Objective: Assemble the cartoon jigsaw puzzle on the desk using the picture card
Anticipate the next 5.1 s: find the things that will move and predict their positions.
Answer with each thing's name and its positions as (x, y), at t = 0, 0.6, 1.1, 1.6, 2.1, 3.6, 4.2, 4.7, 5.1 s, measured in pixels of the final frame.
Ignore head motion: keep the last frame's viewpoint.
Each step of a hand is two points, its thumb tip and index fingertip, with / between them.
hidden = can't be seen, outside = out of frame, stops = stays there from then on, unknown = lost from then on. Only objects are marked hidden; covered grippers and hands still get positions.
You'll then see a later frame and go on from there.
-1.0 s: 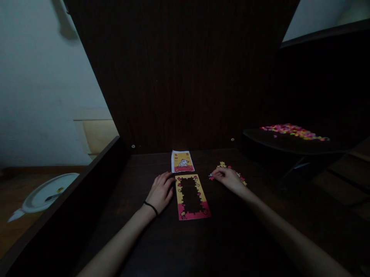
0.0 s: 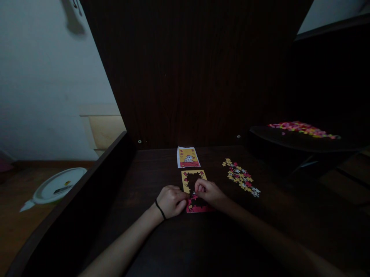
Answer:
pink and white jigsaw piece: (235, 164) (235, 164) (235, 164) (235, 164) (235, 164) (231, 167) (229, 167) (216, 169) (214, 174)
left hand: (185, 199)/(188, 202) (185, 201)/(188, 205) (186, 201)/(188, 205) (187, 200)/(192, 200) (186, 200)/(191, 199) (180, 193)/(184, 194) stops
right hand: (198, 193)/(196, 193) (197, 196)/(195, 197) (196, 196)/(192, 195) (197, 188)/(196, 189) (199, 187)/(199, 189) (226, 168)/(225, 168) (225, 169)/(226, 170) (218, 170)/(216, 170) (215, 173)/(212, 174)

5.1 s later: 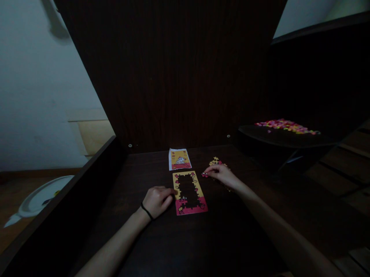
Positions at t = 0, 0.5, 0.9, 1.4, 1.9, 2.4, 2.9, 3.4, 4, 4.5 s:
pink and white jigsaw piece: (204, 175) (204, 175) (203, 175) (189, 197) (188, 198) stops
left hand: (171, 195)/(176, 195) (171, 195)/(176, 194) (171, 195)/(177, 195) (172, 196)/(178, 196) (172, 197)/(178, 196) (173, 197)/(177, 197) (173, 198)/(178, 198) (176, 204)/(186, 202) stops
right hand: (207, 173)/(204, 174) (207, 174)/(207, 173) (206, 174)/(206, 173) (193, 194)/(190, 194) (194, 195)/(188, 197) (192, 195)/(188, 196) (190, 198)/(189, 198) (190, 200)/(188, 199) (189, 198)/(188, 199) (191, 196)/(190, 200)

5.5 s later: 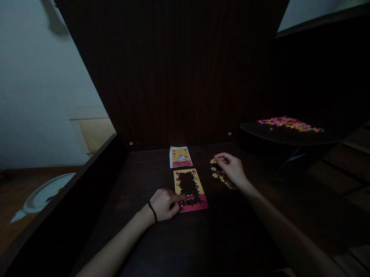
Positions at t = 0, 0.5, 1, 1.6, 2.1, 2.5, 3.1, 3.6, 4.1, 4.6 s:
pink and white jigsaw piece: hidden hidden hidden hidden hidden hidden (225, 167) (225, 167) (224, 166) (220, 172)
left hand: (178, 203)/(189, 198) (177, 201)/(188, 196) (173, 195)/(182, 187) (173, 194)/(181, 188) (172, 194)/(181, 188) (172, 194)/(181, 188) (172, 195)/(181, 188) (173, 195)/(181, 189) (174, 196)/(180, 194) (174, 196)/(180, 195)
right hand: (217, 158)/(215, 160) (225, 154)/(223, 155) (226, 158)/(224, 159) (219, 174)/(216, 174) (234, 161)/(229, 160) (237, 167)/(233, 169) (233, 180)/(236, 179) (226, 163)/(231, 167) (224, 165)/(222, 166) (216, 174)/(218, 174)

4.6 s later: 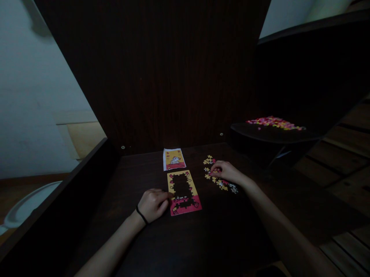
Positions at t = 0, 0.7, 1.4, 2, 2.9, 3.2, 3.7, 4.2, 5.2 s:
pink and white jigsaw piece: (213, 172) (212, 173) (212, 175) (213, 175) (214, 174) (214, 174) (212, 174) (201, 178) (189, 196)
left hand: (168, 199)/(173, 198) (167, 199)/(173, 198) (167, 198)/(173, 198) (167, 199)/(173, 197) (167, 198)/(173, 197) (167, 198)/(172, 197) (167, 198)/(172, 197) (173, 203)/(181, 197) (174, 208)/(185, 202)
right hand: (209, 174)/(211, 174) (211, 176)/(212, 174) (210, 176)/(209, 175) (210, 176)/(210, 175) (215, 168)/(211, 171) (215, 169)/(211, 171) (210, 175)/(212, 174) (202, 179)/(202, 175) (192, 195)/(189, 195)

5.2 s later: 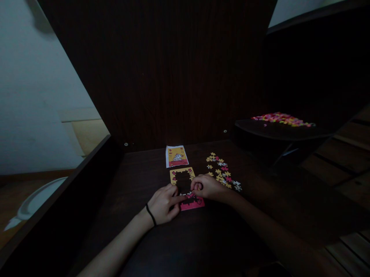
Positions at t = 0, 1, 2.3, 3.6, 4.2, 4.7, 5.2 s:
left hand: (177, 204)/(187, 199) (177, 204)/(187, 199) (183, 212)/(198, 198) (172, 194)/(179, 193) (171, 194)/(176, 196) (171, 196)/(179, 197) (168, 192)/(177, 190)
right hand: (194, 192)/(192, 192) (193, 200)/(192, 193) (198, 192)/(199, 194) (197, 191)/(196, 193) (196, 193)/(195, 195) (204, 171)/(204, 174) (223, 171)/(224, 173)

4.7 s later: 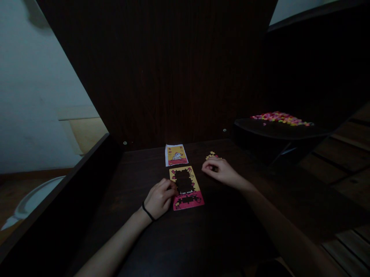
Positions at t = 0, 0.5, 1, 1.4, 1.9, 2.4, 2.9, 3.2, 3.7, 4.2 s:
yellow and white jigsaw piece: hidden hidden (222, 181) (217, 181) (214, 187) stops
pink jigsaw piece: (216, 157) (216, 157) (216, 157) (216, 157) (216, 157) (216, 157) (216, 157) (216, 157) (214, 162) (215, 165)
left hand: (170, 194)/(179, 196) (167, 191)/(176, 188) stops
right hand: (203, 169)/(203, 172) (222, 170)/(224, 172) (222, 183)/(223, 180) (215, 181)/(217, 181) (219, 158)/(218, 160) (231, 161)/(227, 163) (223, 157)/(220, 157) (219, 160)/(214, 159) (213, 162)/(211, 161) (212, 167)/(214, 165)

